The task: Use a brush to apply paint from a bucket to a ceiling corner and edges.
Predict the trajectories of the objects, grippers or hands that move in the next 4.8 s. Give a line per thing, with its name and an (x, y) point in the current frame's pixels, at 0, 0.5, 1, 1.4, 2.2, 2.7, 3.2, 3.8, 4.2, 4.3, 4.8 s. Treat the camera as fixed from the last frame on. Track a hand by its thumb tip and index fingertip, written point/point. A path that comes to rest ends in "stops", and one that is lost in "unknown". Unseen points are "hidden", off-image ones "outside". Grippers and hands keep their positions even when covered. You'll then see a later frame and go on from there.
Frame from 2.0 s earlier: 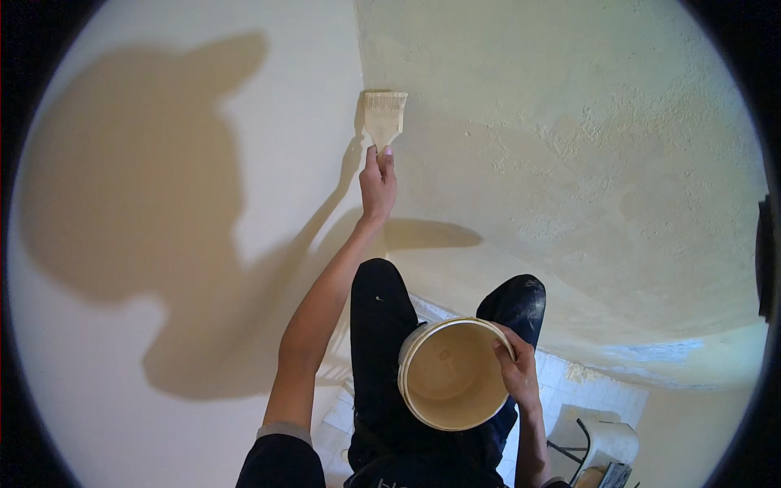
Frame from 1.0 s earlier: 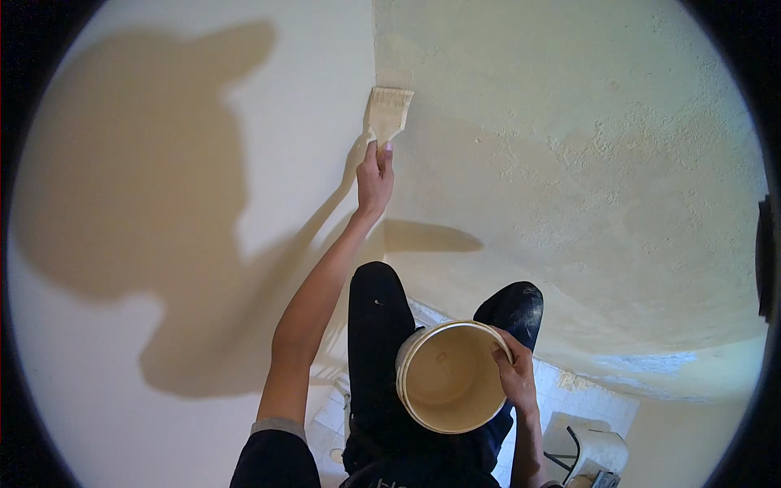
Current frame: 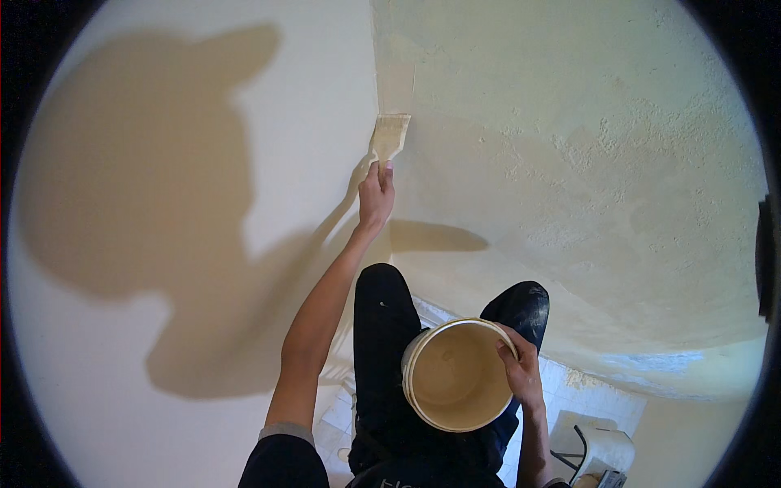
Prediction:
wide flat paint brush: (388, 142) (390, 125) (392, 97) (387, 167) (389, 168) (390, 180) (392, 143) (387, 147) (399, 133) (404, 160) (411, 209)
left hand: (391, 161)/(385, 171) (393, 148)/(387, 157) (395, 130)/(389, 135) (389, 188)/(384, 195) (390, 190)/(383, 193) (389, 195)/(380, 193) (394, 169)/(386, 166) (386, 161)/(372, 164) (404, 157)/(393, 150) (411, 182)/(400, 176) (413, 216)/(400, 218)

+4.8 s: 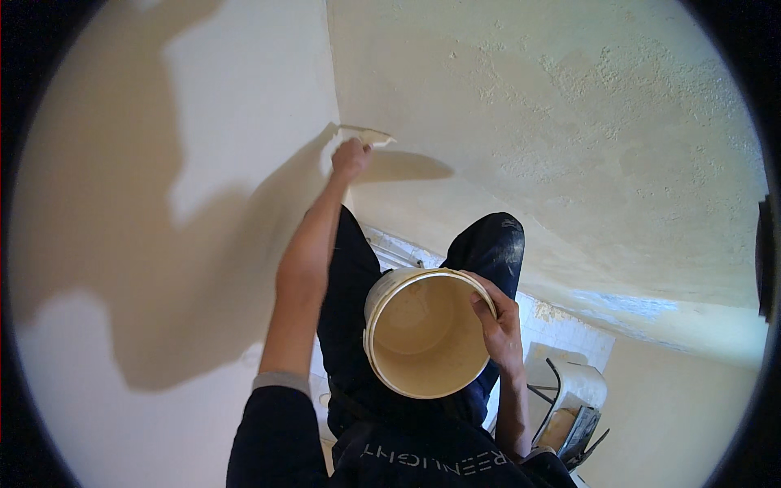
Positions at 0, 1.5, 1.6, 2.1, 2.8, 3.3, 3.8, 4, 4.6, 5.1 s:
wide flat paint brush: (369, 139) (366, 147) (367, 144) (388, 91) (387, 186) (411, 145) (446, 146) (438, 162) (438, 179) (462, 140)
white plastic paint bucket: (430, 333) (437, 329) (434, 330) (437, 326) (434, 328) (439, 329) (445, 327) stops
left hand: (372, 147)/(357, 150) (369, 156)/(358, 162) (367, 153)/(355, 158) (379, 120)/(369, 116) (387, 186)/(375, 187) (407, 160)/(401, 167) (440, 161)/(438, 167) (433, 175)/(430, 184) (437, 184)/(432, 204) (452, 166)/(448, 178)
right hand: (475, 296)/(465, 276) (481, 299)/(471, 276) (478, 299)/(468, 277) (480, 293)/(470, 272) (479, 296)/(469, 274) (483, 298)/(473, 276) (488, 300)/(479, 276) stops

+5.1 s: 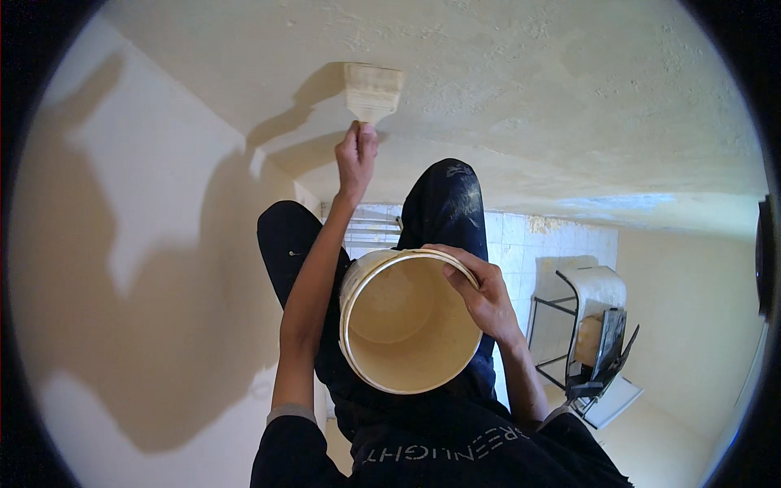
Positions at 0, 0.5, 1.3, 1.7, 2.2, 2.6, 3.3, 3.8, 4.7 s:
wide flat paint brush: (371, 99) (366, 145) (398, 127) (358, 163) (387, 120) (367, 157) (371, 129) (362, 167) (375, 166)
left hand: (369, 131)/(372, 144) (363, 161)/(365, 177) (386, 150)/(385, 157) (358, 166)/(364, 187) (385, 140)/(382, 146) (367, 163)/(371, 181) (370, 144)/(373, 155) (359, 172)/(366, 192) (366, 173)/(371, 196)

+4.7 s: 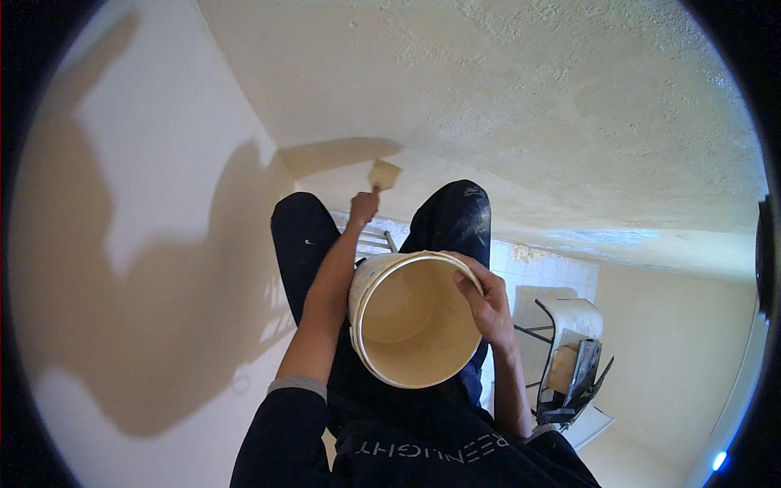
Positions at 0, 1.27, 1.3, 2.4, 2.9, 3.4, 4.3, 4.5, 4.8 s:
wide flat paint brush: (383, 177) (419, 160) (419, 161) (458, 157) (498, 126) (463, 154) (524, 165) (494, 171) (510, 159)
white plastic paint bucket: (417, 318) (392, 316) (391, 318) (402, 330) (396, 333) (397, 334) (394, 338) stops
left hand: (373, 183)/(374, 206) (401, 181)/(402, 214) (400, 182)/(402, 215) (426, 247)/(427, 251) (420, 243)/(425, 250) (416, 240)/(425, 252) (378, 290)/(397, 258) (375, 289)/(395, 258) (377, 283)/(396, 253)
right hand: (457, 274)/(446, 256) (466, 241)/(435, 236) (464, 235)/(436, 229) (458, 166)/(443, 182) (498, 144)/(481, 167) (461, 157)/(452, 177) (521, 181)/(504, 201) (498, 175)/(486, 196) (507, 172)/(491, 192)

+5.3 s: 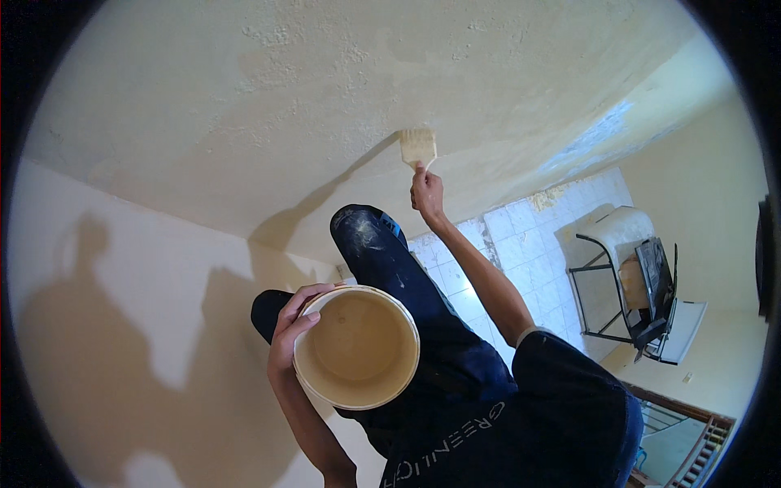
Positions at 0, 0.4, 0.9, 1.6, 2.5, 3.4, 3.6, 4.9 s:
wide flat paint brush: (419, 151) (418, 149) (417, 150) (404, 165) (322, 375) (261, 330) (152, 237) (132, 197)
white plastic paint bucket: (356, 346) (357, 346) (357, 348) (359, 348) (321, 352) (322, 346) (324, 351) (316, 350)
left hand: (317, 319)/(330, 287) (319, 318)/(331, 288) (319, 320)/(331, 289) (320, 321)/(329, 290) (288, 310)/(295, 287) (287, 307)/(294, 280) (293, 312)/(299, 283) (286, 311)/(289, 283)
right hand: (417, 160)/(413, 185) (418, 159)/(415, 183) (415, 162)/(415, 184) (412, 172)/(410, 196) (366, 378)/(339, 353) (289, 322)/(278, 313) (178, 257)/(195, 252) (153, 210)/(161, 205)

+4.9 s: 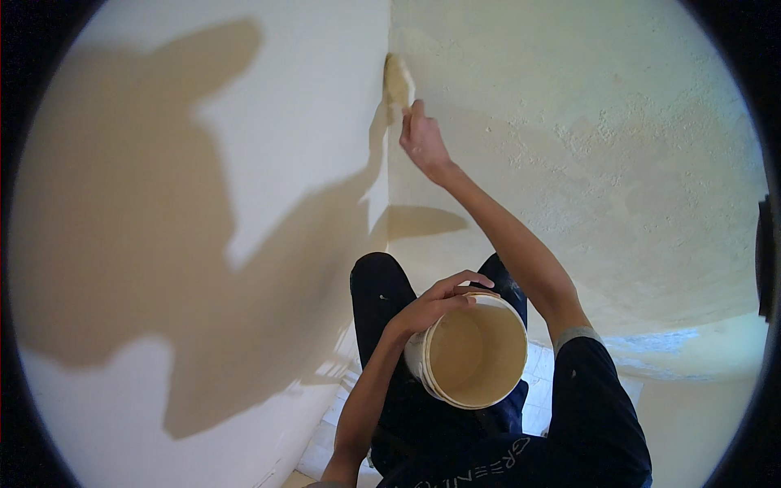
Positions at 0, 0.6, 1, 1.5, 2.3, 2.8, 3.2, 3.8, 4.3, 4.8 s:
wide flat paint brush: (400, 87) (396, 137) (395, 98) (410, 64) (546, 221) (482, 356) (460, 346) (457, 346) (467, 351) (524, 356)
right hand: (407, 116)/(416, 122) (402, 158)/(409, 155) (395, 128)/(406, 128) (403, 110)/(414, 109) (574, 260)/(572, 275) (511, 364)/(520, 361) (484, 357)/(483, 350) (479, 355)/(479, 351) (488, 354)/(498, 351) (548, 369)/(540, 370)

